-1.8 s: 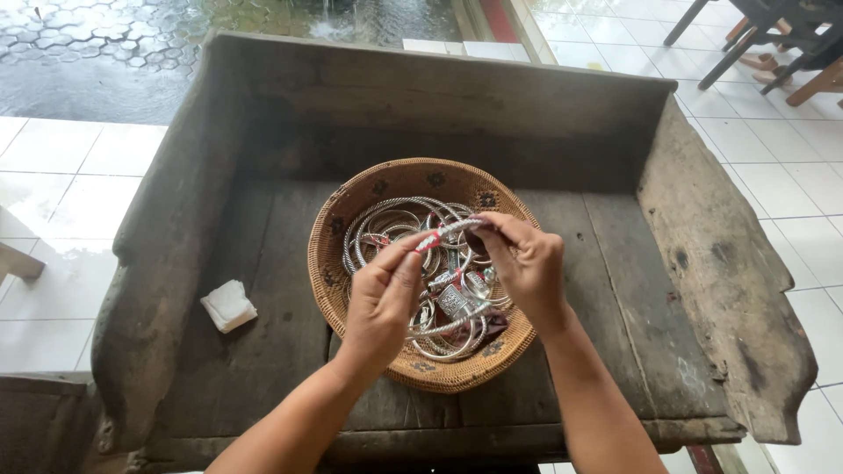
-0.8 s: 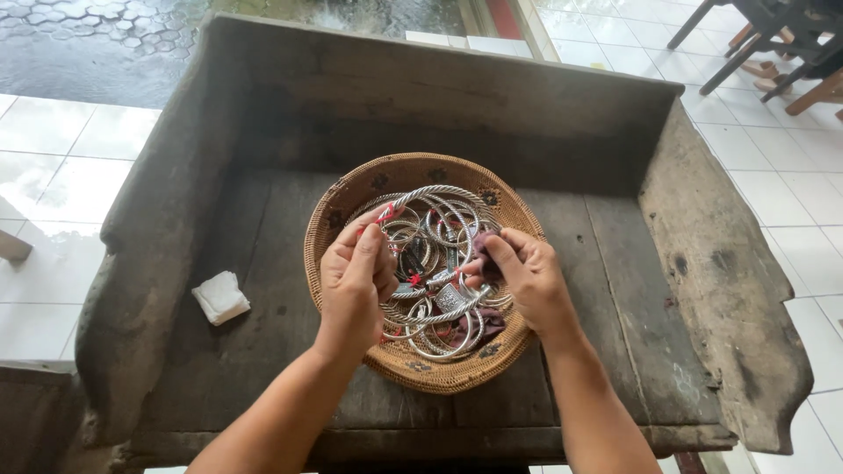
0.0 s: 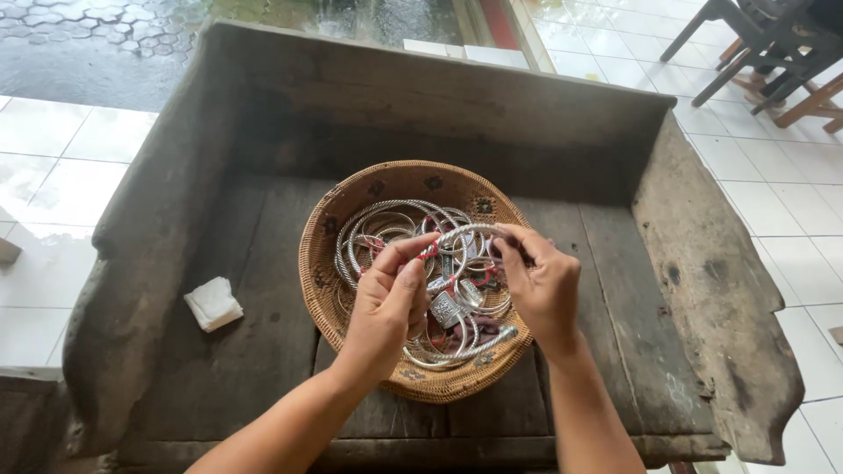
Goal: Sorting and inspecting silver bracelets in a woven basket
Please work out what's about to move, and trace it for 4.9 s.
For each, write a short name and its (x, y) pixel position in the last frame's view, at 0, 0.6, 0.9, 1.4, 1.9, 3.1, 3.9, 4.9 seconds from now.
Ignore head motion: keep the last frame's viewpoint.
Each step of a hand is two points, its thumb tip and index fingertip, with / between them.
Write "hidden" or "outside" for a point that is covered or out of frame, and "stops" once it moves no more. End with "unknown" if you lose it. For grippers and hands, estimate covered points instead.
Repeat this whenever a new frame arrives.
large twisted silver open ring with turquoise tips: (464, 290) (459, 305) (440, 284) (421, 258) (424, 261) (515, 303) (456, 249) (460, 248)
small maroon polishing cloth: (503, 242) (523, 245) (480, 246) (470, 255) (479, 252) (518, 249) (547, 255) (543, 250)
left hand: (418, 264)/(437, 236) (425, 269)/(446, 252) (405, 258)/(427, 238) (363, 237)/(380, 209) (363, 239)/(378, 211) (479, 372)/(501, 354) (384, 251)/(415, 242) (387, 244)/(415, 229)
right hand: (494, 241)/(491, 231) (466, 246)/(444, 236) (470, 245)/(465, 246) (473, 258)/(462, 248) (493, 242)/(472, 238) (503, 243)/(500, 241) (565, 250)/(538, 242) (560, 239)/(539, 229)

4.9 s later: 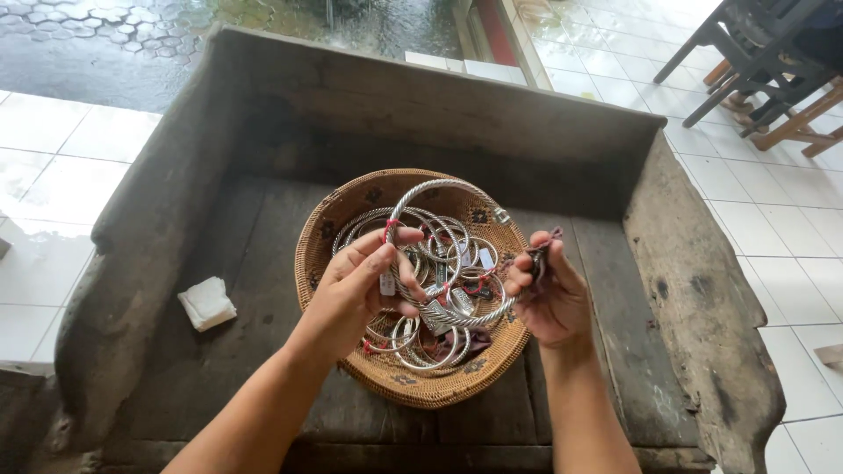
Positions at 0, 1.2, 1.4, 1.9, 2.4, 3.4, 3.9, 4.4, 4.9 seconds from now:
large twisted silver open ring with turquoise tips: (460, 253) (452, 251) (457, 251) (459, 238) (480, 244) (458, 253) (441, 258) (438, 280) (443, 297)
small maroon polishing cloth: (540, 258) (533, 262) (543, 257) (499, 243) (458, 271) (511, 247) (516, 272) (562, 244) (495, 257)
left hand: (390, 246)/(417, 233) (382, 246)/(409, 229) (387, 248)/(415, 231) (419, 286)/(442, 272) (451, 328)/(459, 324) (413, 279)/(430, 280) (377, 243)/(393, 218) (384, 247)/(404, 231) (432, 283)/(444, 275)
right hand: (557, 247)/(537, 237) (548, 252)/(528, 246) (555, 240)/(527, 229) (516, 245)/(481, 229) (464, 270)/(444, 266) (508, 246)/(500, 220) (534, 259)/(497, 259) (591, 233)/(547, 217) (443, 274)/(417, 240)

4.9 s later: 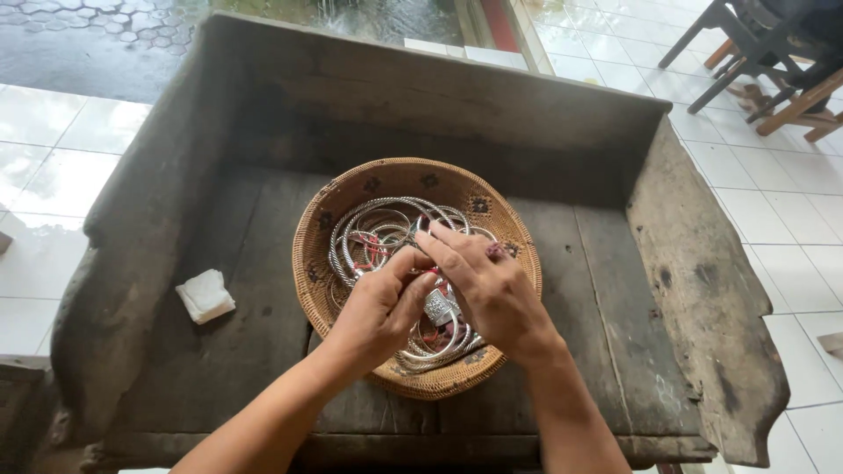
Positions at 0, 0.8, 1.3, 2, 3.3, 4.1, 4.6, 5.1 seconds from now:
large twisted silver open ring with turquoise tips: (441, 292) (433, 275) (420, 289) (424, 296) (414, 293) (415, 288) (413, 284) (422, 289)
small maroon polishing cloth: (494, 252) (481, 257) (472, 273) (492, 253) (474, 273) (479, 260) stops
left hand: (430, 278)/(442, 270) (367, 239)/(394, 233) (399, 245)/(421, 216) (397, 243)/(411, 233) (392, 241)/(408, 231) (381, 237)/(398, 224) (384, 238)/(402, 226) (389, 249)/(410, 235)
right hand: (441, 269)/(414, 235) (490, 246)/(466, 239) (478, 253)/(453, 260) (479, 248)/(491, 247) (467, 282)/(460, 282) (493, 244)/(465, 240) (459, 262)/(450, 253) (462, 261)/(452, 261)

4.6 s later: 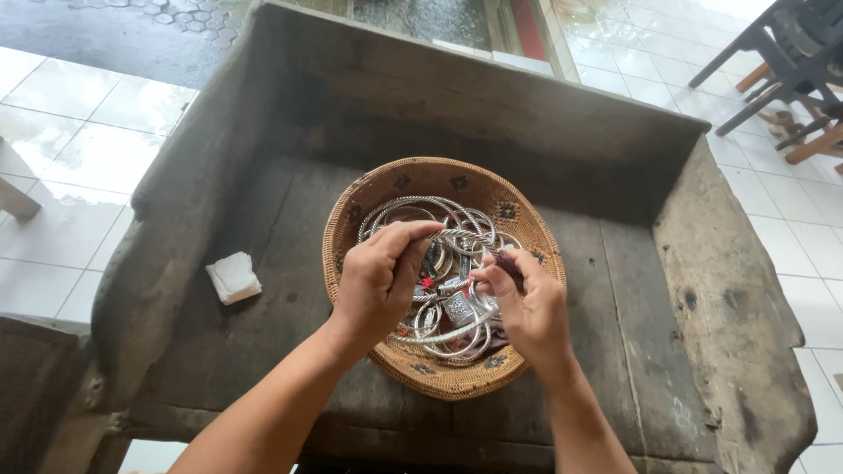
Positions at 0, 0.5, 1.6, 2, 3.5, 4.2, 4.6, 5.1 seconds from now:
large twisted silver open ring with turquoise tips: (445, 286) (454, 292) (486, 316) (488, 296) (444, 264) (458, 278) (460, 282) (454, 279)
small maroon polishing cloth: (507, 266) (513, 264) (560, 274) hidden (545, 250) (519, 256) (518, 267) (526, 274)
left hand: (423, 238)/(441, 227) (427, 249)/(449, 237) (476, 301)/(471, 329) (460, 295)/(453, 330) (381, 224)/(407, 209) (408, 247)/(436, 232) (412, 254)/(436, 241) (393, 230)/(417, 218)
right hand: (493, 268)/(482, 258) (496, 267)/(483, 266) (506, 279)/(483, 253) (523, 255)/(514, 256) (557, 248)/(561, 238) (511, 259)/(528, 246) (509, 273)/(517, 256) (533, 269)/(515, 258)

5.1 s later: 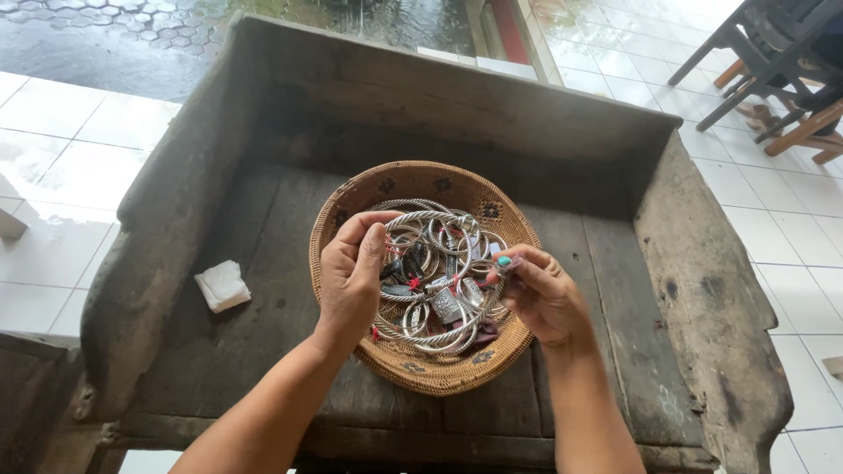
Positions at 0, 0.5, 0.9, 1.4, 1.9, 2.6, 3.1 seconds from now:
large twisted silver open ring with turquoise tips: (439, 276) (442, 278) (452, 289) (434, 275) (432, 274) (463, 289) (431, 283)
small maroon polishing cloth: (508, 269) (499, 263) (514, 265) (503, 261) (494, 269) (510, 267) (510, 295)
left hand: (376, 231)/(399, 219) (398, 245)/(418, 237) (420, 271)/(434, 258) (391, 245)/(409, 231) (387, 231)/(404, 220) (440, 291)/(454, 275) (383, 223)/(399, 217)
right hand: (515, 263)/(498, 254) (488, 271)/(492, 258) (493, 260)/(495, 259) (482, 266)/(490, 253) (485, 274)/(491, 254) (476, 263)/(486, 254) (504, 291)/(495, 276)

